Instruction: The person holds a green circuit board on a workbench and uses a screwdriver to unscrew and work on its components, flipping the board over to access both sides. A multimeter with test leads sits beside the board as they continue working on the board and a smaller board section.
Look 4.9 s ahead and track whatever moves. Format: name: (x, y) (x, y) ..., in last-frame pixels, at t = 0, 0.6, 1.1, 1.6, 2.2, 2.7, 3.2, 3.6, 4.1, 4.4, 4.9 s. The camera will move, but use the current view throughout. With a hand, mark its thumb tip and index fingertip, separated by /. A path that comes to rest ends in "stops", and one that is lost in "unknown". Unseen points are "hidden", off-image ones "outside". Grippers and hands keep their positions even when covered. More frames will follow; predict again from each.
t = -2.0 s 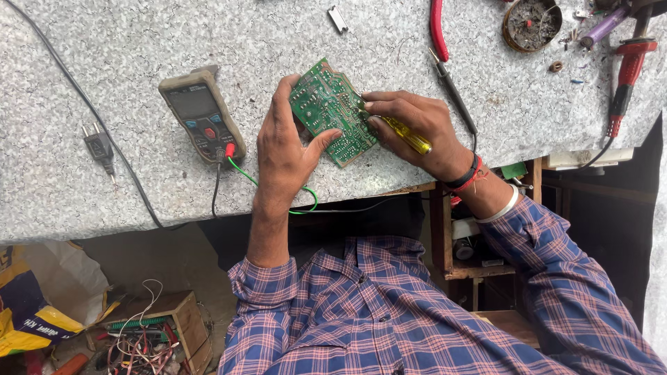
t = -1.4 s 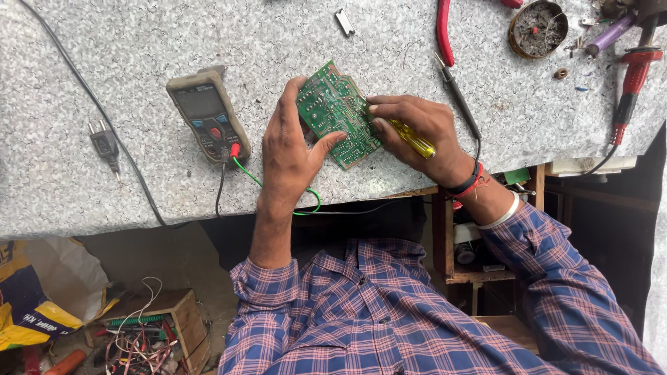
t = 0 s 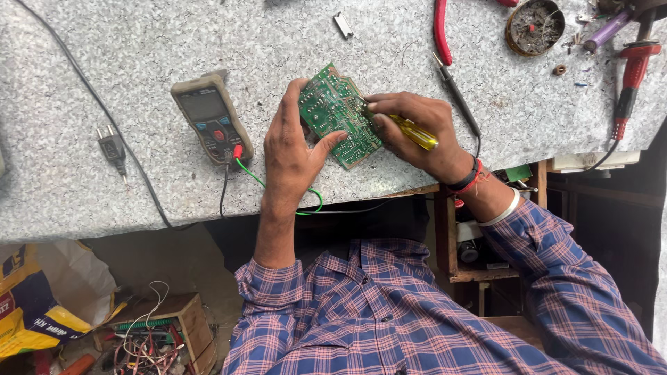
green circuit board: (341, 116) (340, 115) (342, 114) (341, 115) (344, 116) (344, 117) (344, 119) (323, 121) (317, 108) (325, 116) (320, 129)
small yellow-handled screwdriver: (405, 127) (403, 126) (402, 124) (410, 132) (428, 131) (395, 144) (403, 137) (409, 130) (410, 127) (394, 145) (400, 141)
left hand: (349, 136)/(302, 78) (348, 136)/(301, 80) (349, 137)/(303, 78) (347, 136)/(302, 79) (349, 137)/(305, 80) (350, 136)/(306, 79) (350, 138)/(307, 80) (316, 134)/(287, 120) (302, 131)/(307, 123) (316, 139)/(319, 130) (307, 139)/(281, 127)
right hand: (376, 119)/(374, 110) (376, 119)/(371, 108) (374, 118)/(370, 107) (382, 125)/(380, 117) (409, 119)/(395, 103) (388, 130)/(355, 95) (389, 131)/(364, 110) (396, 125)/(373, 88) (394, 122)/(379, 78) (381, 135)/(355, 100) (368, 130)/(359, 100)

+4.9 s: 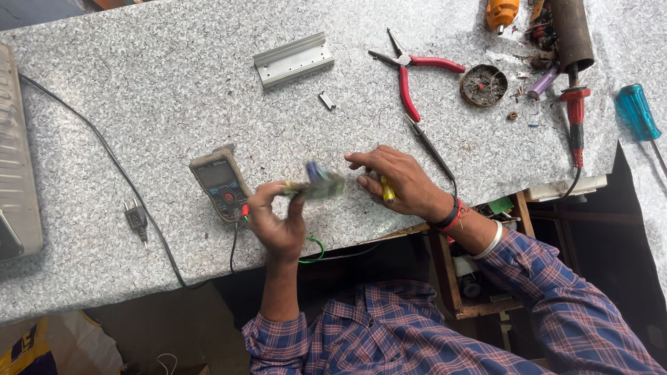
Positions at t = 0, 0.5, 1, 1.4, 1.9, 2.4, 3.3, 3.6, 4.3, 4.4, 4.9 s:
green circuit board: (315, 184) (303, 174) (332, 178) (340, 167) (339, 167) (337, 166) stops
small yellow-handled screwdriver: (386, 187) (393, 181) (383, 175) (381, 157) (380, 159) (378, 160) (377, 165) (377, 169) (364, 176) stops
left hand: (305, 193)/(282, 185) (296, 172)/(278, 155) (334, 191)/(309, 150) (342, 202)/(310, 148) (340, 200)/(312, 150) (339, 200)/(317, 153) (340, 201)/(321, 159) (339, 200)/(321, 159) (336, 194)/(320, 160) (338, 196)/(322, 162) (340, 199)/(330, 168)
right hand: (357, 181)/(346, 157) (399, 181)/(365, 148) (367, 180)/(362, 160) (365, 169)/(363, 144) (364, 170)/(361, 145) (361, 176)/(358, 146) (361, 179)/(357, 151) (359, 182)/(356, 155) (351, 201)/(345, 161) (352, 199)/(346, 159) (353, 209)/(344, 164)

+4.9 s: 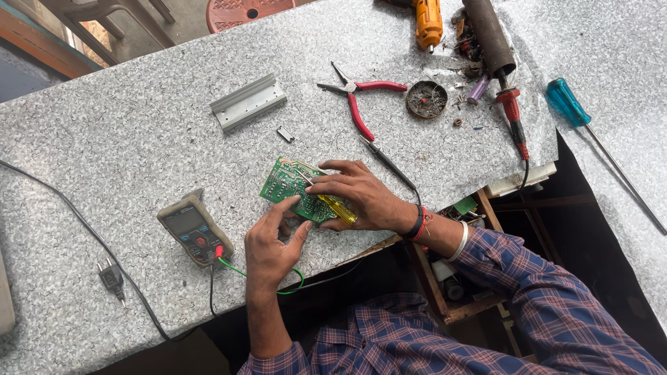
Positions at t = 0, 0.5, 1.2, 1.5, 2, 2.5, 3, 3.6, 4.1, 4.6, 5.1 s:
left hand: (311, 225)/(298, 197) (311, 225)/(298, 197) (304, 218)/(276, 185) (298, 215)/(263, 183) stops

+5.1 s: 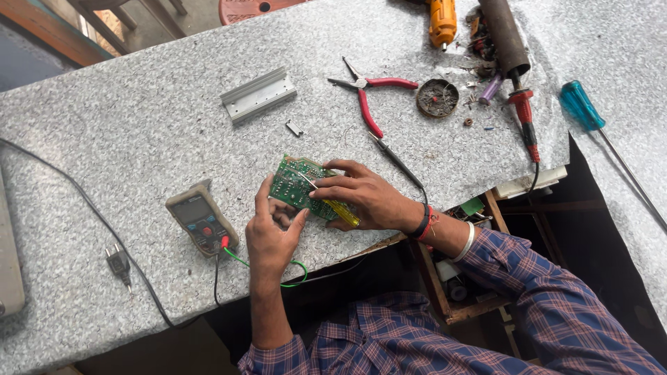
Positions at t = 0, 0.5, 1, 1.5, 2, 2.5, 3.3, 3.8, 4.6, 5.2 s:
small yellow-handled screwdriver: (331, 203) (333, 197) (338, 191) stops
left hand: (307, 213)/(269, 175) (290, 201)/(278, 202) (297, 207)/(288, 216) (298, 210)/(287, 223) (296, 210)/(287, 222) (294, 207)/(282, 197) (295, 208)/(286, 208) stops
right hand: (331, 230)/(312, 196) (333, 217)/(315, 187) (336, 206)/(319, 180) stops

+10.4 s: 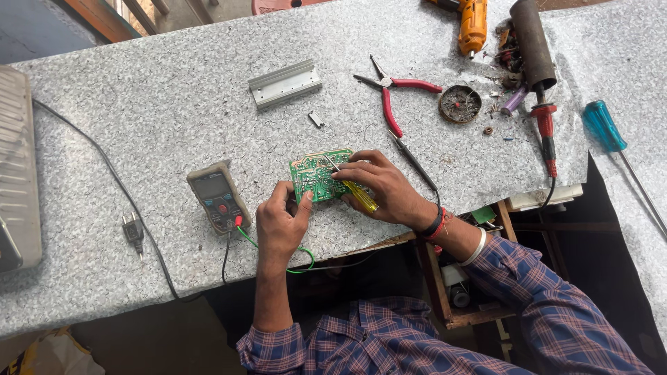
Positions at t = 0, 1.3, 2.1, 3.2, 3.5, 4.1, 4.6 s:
green circuit board: (325, 176) (322, 176) (325, 177) (328, 182) (329, 183) (334, 190) (334, 192)
small yellow-handled screwdriver: (352, 186) (352, 187) (351, 185) (358, 190) (360, 192) (364, 196) (365, 197)
left hand: (312, 193)/(300, 196) (306, 193)/(297, 197) (312, 194)/(301, 198) (310, 192)/(295, 178) (309, 193)/(282, 167) (313, 195)/(298, 176) (314, 195)/(301, 199)

